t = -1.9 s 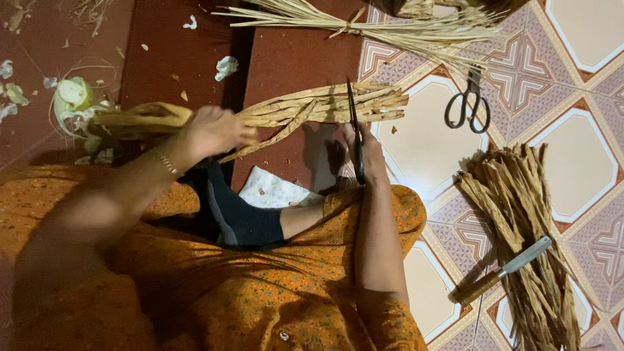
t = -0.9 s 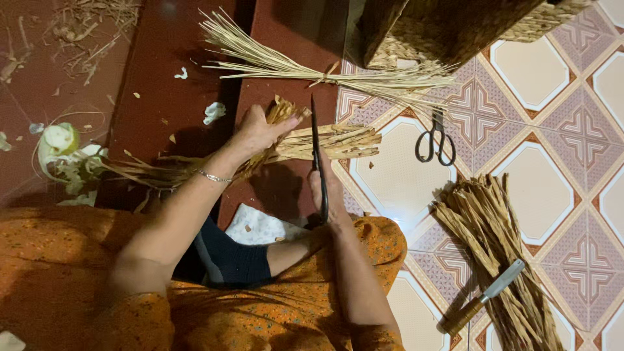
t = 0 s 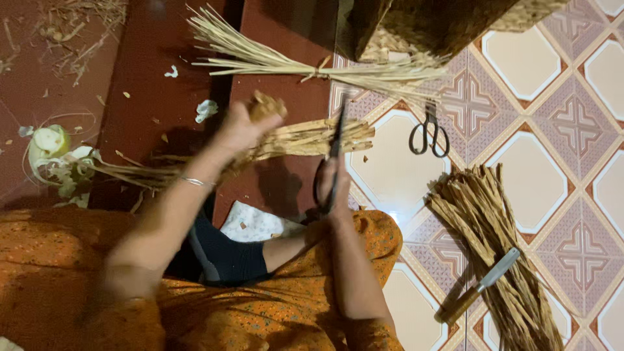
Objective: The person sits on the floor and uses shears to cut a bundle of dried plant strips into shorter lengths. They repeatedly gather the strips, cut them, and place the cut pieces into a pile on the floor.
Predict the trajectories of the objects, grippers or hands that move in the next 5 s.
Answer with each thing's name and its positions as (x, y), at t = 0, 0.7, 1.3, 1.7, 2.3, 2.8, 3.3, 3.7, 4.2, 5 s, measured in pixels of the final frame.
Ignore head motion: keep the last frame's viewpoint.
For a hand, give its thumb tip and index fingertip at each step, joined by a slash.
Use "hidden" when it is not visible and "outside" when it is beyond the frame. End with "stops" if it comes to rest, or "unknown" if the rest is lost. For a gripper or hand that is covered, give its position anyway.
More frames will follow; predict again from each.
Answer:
large black shears: (333, 156) (398, 167) (374, 158) (363, 155) (307, 154) (296, 148) (293, 148) (292, 150) (378, 160) (383, 167)
bundle of long dried plant strips: (246, 144) (231, 153) (209, 139) (227, 146) (244, 138) (241, 145) (239, 146) (239, 148) (146, 83) (229, 163)
left hand: (277, 117)/(260, 114) (259, 158)/(256, 139) (237, 131)/(235, 137) (293, 127)/(294, 127) (286, 101)/(266, 95) (286, 113)/(264, 111) (281, 114)/(262, 112) (279, 116)/(263, 117) (178, 56)/(163, 45) (306, 167)/(311, 167)
right hand: (334, 159)/(330, 154) (413, 165)/(394, 153) (383, 156)/(371, 147) (366, 154)/(356, 147) (306, 159)/(312, 139) (291, 158)/(299, 136) (293, 159)/(296, 136) (290, 159)/(292, 140) (389, 162)/(369, 148) (394, 167)/(379, 155)

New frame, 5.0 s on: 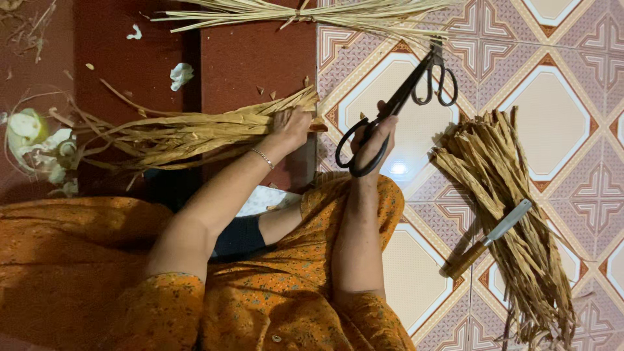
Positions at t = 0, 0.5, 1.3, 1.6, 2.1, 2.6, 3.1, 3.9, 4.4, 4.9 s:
large black shears: (382, 119) (304, 116) (286, 121) (309, 115) (367, 115) (362, 114) (309, 116) (297, 116) (337, 115) (365, 117)
bundle of long dried plant strips: (215, 130) (224, 116) (220, 122) (217, 116) (130, 110) (208, 132) (230, 118) (221, 127) (215, 124) (200, 123)
left hand: (299, 126)/(305, 126) (269, 80)/(260, 79) (264, 84)/(260, 86) (247, 75)/(239, 77) (211, 102)/(217, 63) (297, 97)/(296, 81) (274, 77)/(259, 77) (278, 91)/(265, 93) (258, 89)/(247, 84) (279, 106)/(280, 104)
right hand: (395, 118)/(378, 104) (301, 126)/(310, 100) (282, 135)/(293, 108) (304, 124)/(303, 106) (381, 113)/(363, 100) (370, 115)/(354, 102) (310, 122)/(305, 113) (295, 130)/(301, 106) (344, 115)/(329, 110) (379, 115)/(359, 102)

